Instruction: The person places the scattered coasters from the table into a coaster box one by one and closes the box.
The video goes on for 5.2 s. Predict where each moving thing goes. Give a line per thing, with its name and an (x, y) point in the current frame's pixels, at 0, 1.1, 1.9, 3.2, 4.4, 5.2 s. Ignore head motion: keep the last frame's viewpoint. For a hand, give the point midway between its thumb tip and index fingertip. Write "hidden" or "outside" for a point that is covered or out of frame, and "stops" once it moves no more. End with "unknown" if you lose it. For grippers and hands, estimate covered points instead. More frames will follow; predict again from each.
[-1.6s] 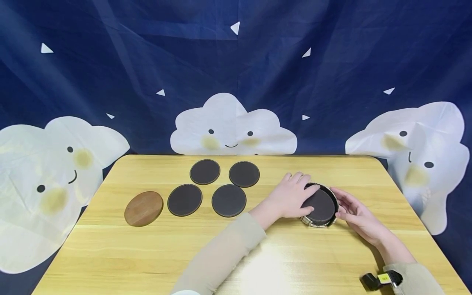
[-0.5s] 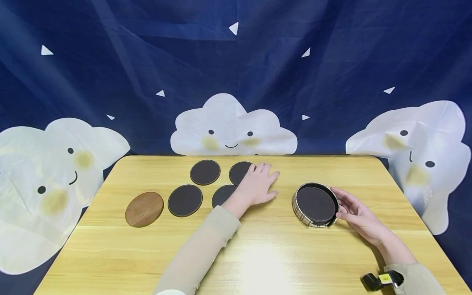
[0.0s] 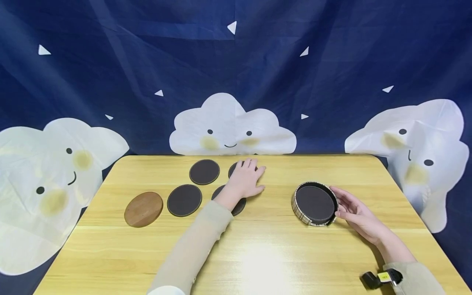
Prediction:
round black coaster: (242, 174) (244, 173) (246, 173) (277, 184) (314, 202) (319, 202)
left hand: (265, 177) (256, 174) (257, 176) (288, 188) (325, 208) (331, 212)

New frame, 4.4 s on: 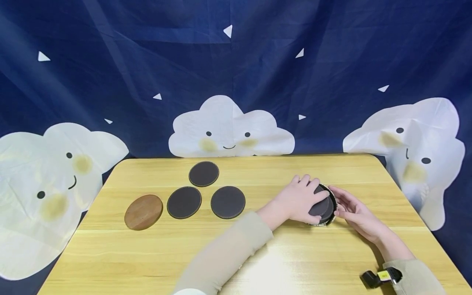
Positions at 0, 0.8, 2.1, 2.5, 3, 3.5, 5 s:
left hand: (324, 207) (330, 212) (330, 211) (330, 211) (329, 211) (320, 214) (267, 210)

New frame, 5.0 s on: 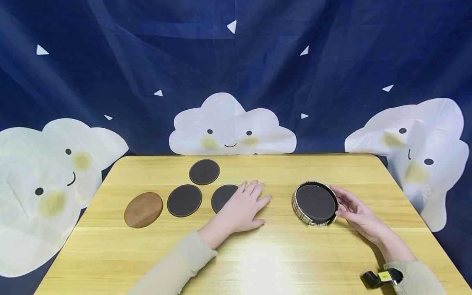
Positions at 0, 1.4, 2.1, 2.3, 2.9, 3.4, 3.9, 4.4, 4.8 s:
round black coaster: (227, 200) (230, 200) (230, 199) (230, 200) (233, 200) (242, 199) (254, 197) (267, 196) (277, 195)
left hand: (268, 210) (243, 203) (243, 203) (243, 203) (246, 203) (254, 202) (267, 201) (280, 201) (290, 201)

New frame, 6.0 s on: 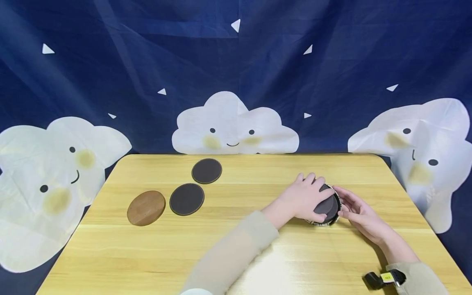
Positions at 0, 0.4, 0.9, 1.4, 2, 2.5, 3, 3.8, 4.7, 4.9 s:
left hand: (330, 205) (334, 208) (335, 210) (336, 210) (336, 210) (334, 209) (327, 210) (304, 199) (267, 187) (259, 185)

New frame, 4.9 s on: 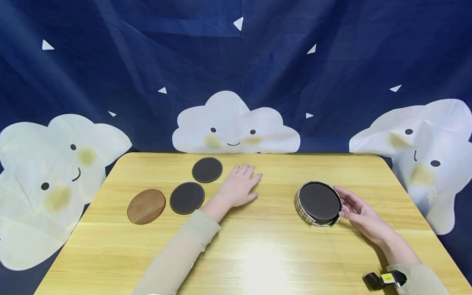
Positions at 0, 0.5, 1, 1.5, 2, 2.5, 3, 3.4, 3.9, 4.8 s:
round black coaster: (207, 170) (207, 170) (207, 170) (207, 170) (209, 169) (208, 170) (208, 169) (212, 169) (221, 170) (253, 175)
left hand: (260, 185) (242, 179) (229, 174) (222, 170) (221, 168) (221, 167) (219, 167) (223, 170) (232, 173) (265, 180)

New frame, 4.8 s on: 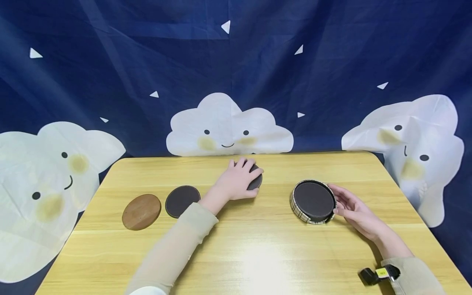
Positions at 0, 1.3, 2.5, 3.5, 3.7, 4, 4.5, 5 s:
round black coaster: (247, 176) (296, 191) (312, 198) stops
left hand: (259, 181) (311, 201) (328, 207) (332, 210) (333, 209) (333, 209) (319, 204) (292, 196)

